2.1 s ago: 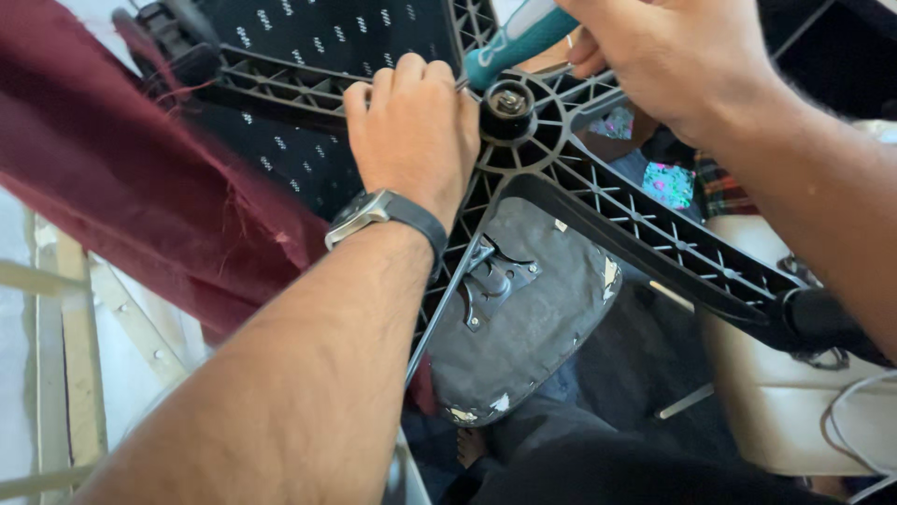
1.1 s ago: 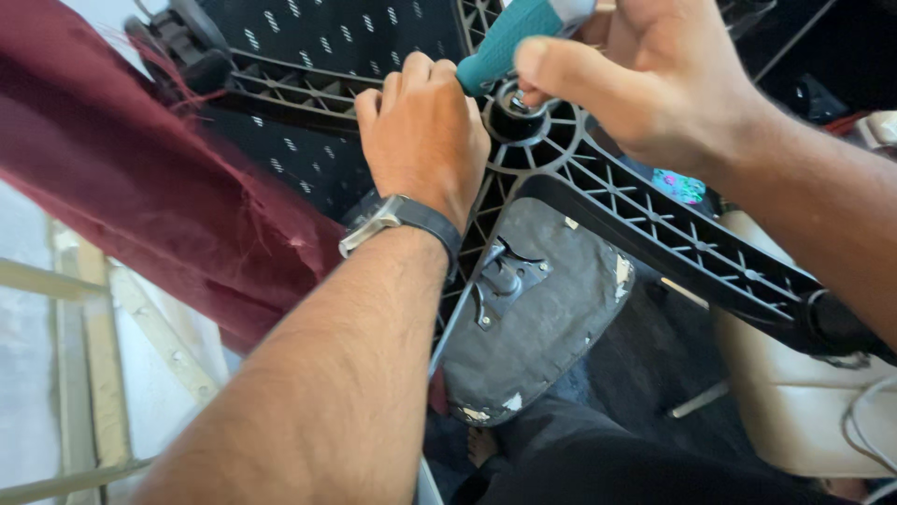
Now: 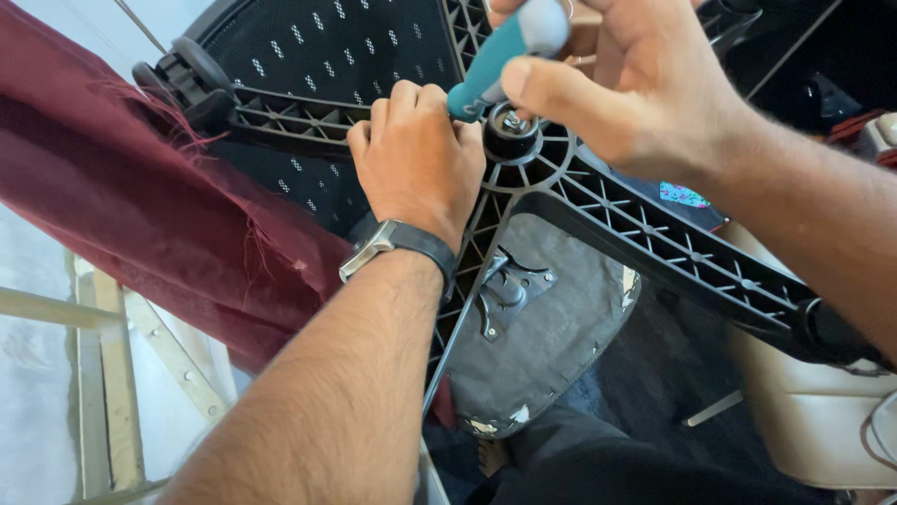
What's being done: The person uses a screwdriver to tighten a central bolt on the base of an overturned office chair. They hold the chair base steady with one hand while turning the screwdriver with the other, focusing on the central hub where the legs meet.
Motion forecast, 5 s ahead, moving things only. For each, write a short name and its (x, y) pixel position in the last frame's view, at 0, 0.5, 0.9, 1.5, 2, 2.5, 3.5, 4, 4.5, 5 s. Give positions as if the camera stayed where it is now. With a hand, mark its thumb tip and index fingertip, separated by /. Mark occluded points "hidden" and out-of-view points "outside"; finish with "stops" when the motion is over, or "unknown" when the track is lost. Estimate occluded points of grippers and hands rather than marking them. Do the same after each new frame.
teal and grey screwdriver: (491, 67) (488, 62) (492, 61) (499, 75) (505, 73) (492, 82) (485, 80) (488, 76) (492, 86) (515, 65)
right hand: (505, 72)/(502, 19) (527, 79)/(543, 13) (526, 87)/outside (509, 91)/(514, 16) (503, 79)/(507, 28) (510, 62)/(517, 35) (521, 83)/(515, 49) (544, 66)/(548, 74) (525, 52)/(526, 60) (511, 75)/(542, 27)

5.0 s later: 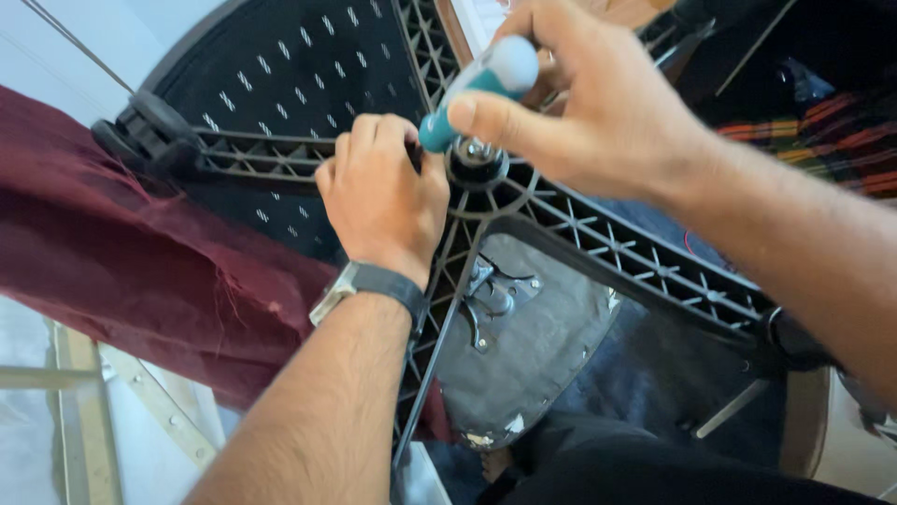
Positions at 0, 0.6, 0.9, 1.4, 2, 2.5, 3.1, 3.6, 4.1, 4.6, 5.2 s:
teal and grey screwdriver: (462, 101) (473, 121) (487, 99) (488, 107) (506, 109) (499, 123) (493, 130) (484, 118) (472, 104) (450, 111) (431, 101)
left hand: (432, 145)/(414, 140) (435, 156)/(418, 133) (436, 157)/(426, 147) (434, 156)/(432, 140) (433, 160)/(427, 144) (426, 169)/(426, 147) (426, 173)/(431, 144) (440, 166)/(435, 141) (433, 158)/(424, 151) (439, 154)/(430, 151) (444, 157)/(431, 156)
right hand: (459, 112)/(487, 61) (489, 164)/(459, 67) (519, 136)/(488, 54) (503, 143)/(507, 69) (502, 168)/(510, 63) (517, 164)/(506, 99) (529, 165)/(516, 84) (486, 152)/(521, 78) (510, 96)/(486, 29) (482, 122)/(469, 28) (441, 115)/(453, 30)

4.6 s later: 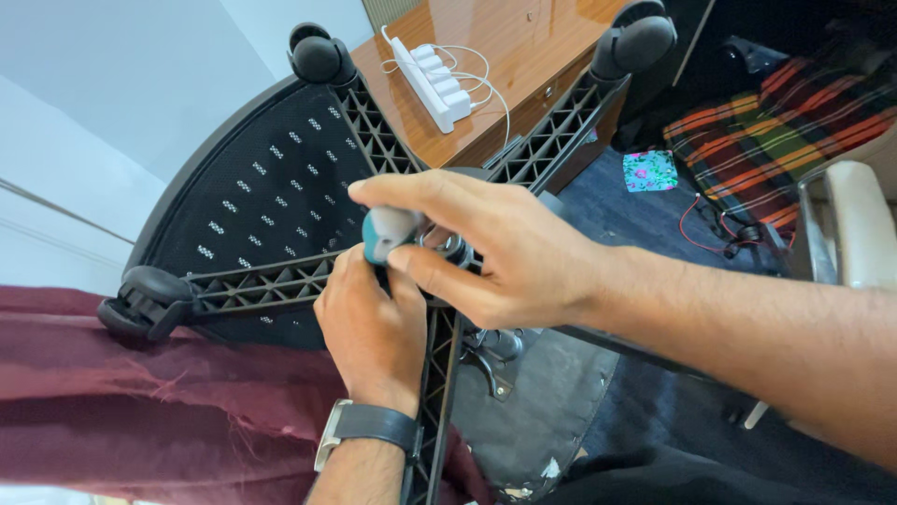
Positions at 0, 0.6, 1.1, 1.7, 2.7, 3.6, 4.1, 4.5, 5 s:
teal and grey screwdriver: (385, 234) (364, 232) (371, 214) (403, 222) (403, 217) (391, 219) (387, 218) (402, 222) (403, 225)
right hand: (405, 266)/(369, 190) (360, 278)/(355, 195) (366, 267)/(362, 194) (393, 269)/(384, 178) (392, 250)/(386, 181) (389, 252)/(368, 188) (419, 268)/(393, 157) (406, 258)/(427, 181) (407, 246)/(397, 183)

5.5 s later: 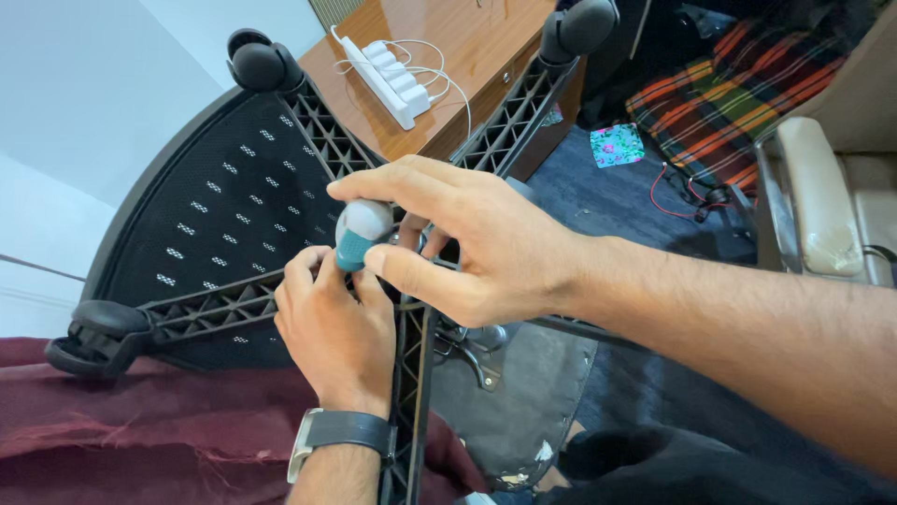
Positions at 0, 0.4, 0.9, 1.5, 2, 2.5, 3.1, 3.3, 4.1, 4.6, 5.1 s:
teal and grey screwdriver: (359, 236) (361, 230) (361, 234) (365, 236) (367, 230) (367, 232) (375, 226) (373, 228) (364, 246) (364, 245) (353, 238)
right hand: (378, 260)/(338, 186) (375, 257)/(355, 183) (379, 245)/(341, 182) (390, 244)/(346, 197) (389, 248)/(371, 182) (371, 250)/(379, 183) (395, 230)/(387, 180) (378, 223)/(386, 169) (379, 261)/(357, 200) (383, 261)/(333, 193) (356, 266)/(323, 208)

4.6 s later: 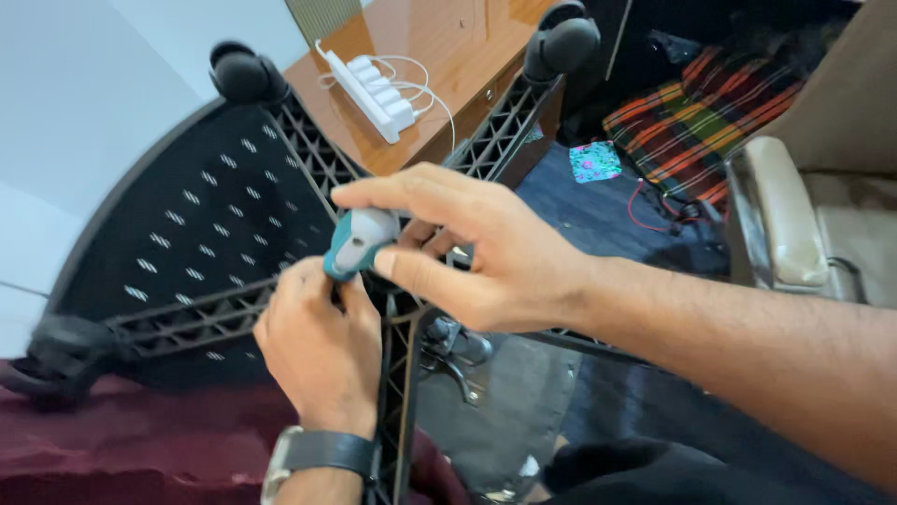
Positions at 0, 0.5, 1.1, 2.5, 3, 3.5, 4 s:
teal and grey screwdriver: (356, 245) (345, 238) (335, 229) (349, 236) (355, 235) (361, 224) (358, 233)
left hand: (348, 267)/(337, 262) (347, 263)/(340, 263) (347, 262)/(336, 263) (348, 258)/(344, 240) (352, 264)/(345, 260) stops
right hand: (378, 262)/(333, 188) (350, 264)/(321, 203) (344, 277)/(318, 210) (357, 275)/(338, 211) (348, 259)/(363, 190) (367, 250)/(368, 176) (381, 254)/(357, 197)

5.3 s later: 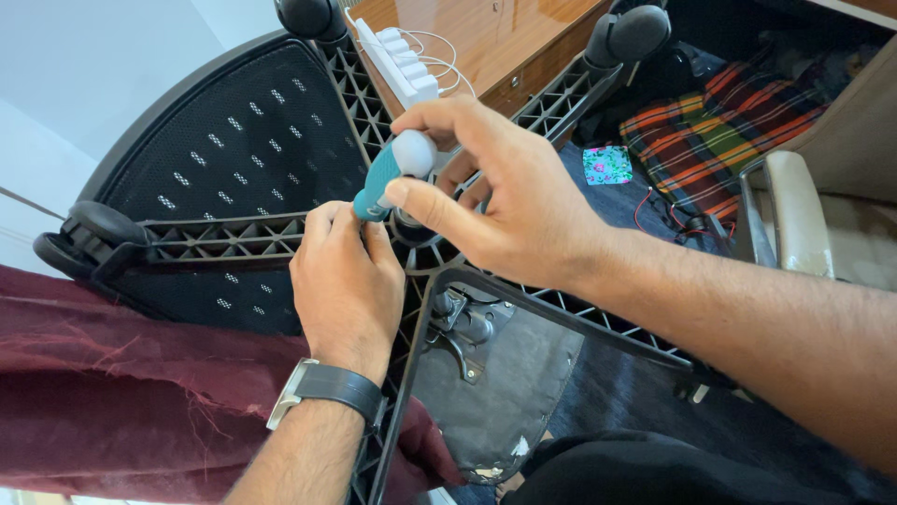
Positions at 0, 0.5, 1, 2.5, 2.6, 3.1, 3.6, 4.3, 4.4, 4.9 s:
right hand: (404, 194)/(405, 121) (412, 194)/(398, 105) (409, 198)/(390, 135) (401, 193)/(392, 134) (389, 194)/(409, 141) (410, 200)/(390, 125) (385, 195)/(395, 129) (414, 195)/(399, 141) (388, 178)/(395, 119) (394, 193)/(402, 121)

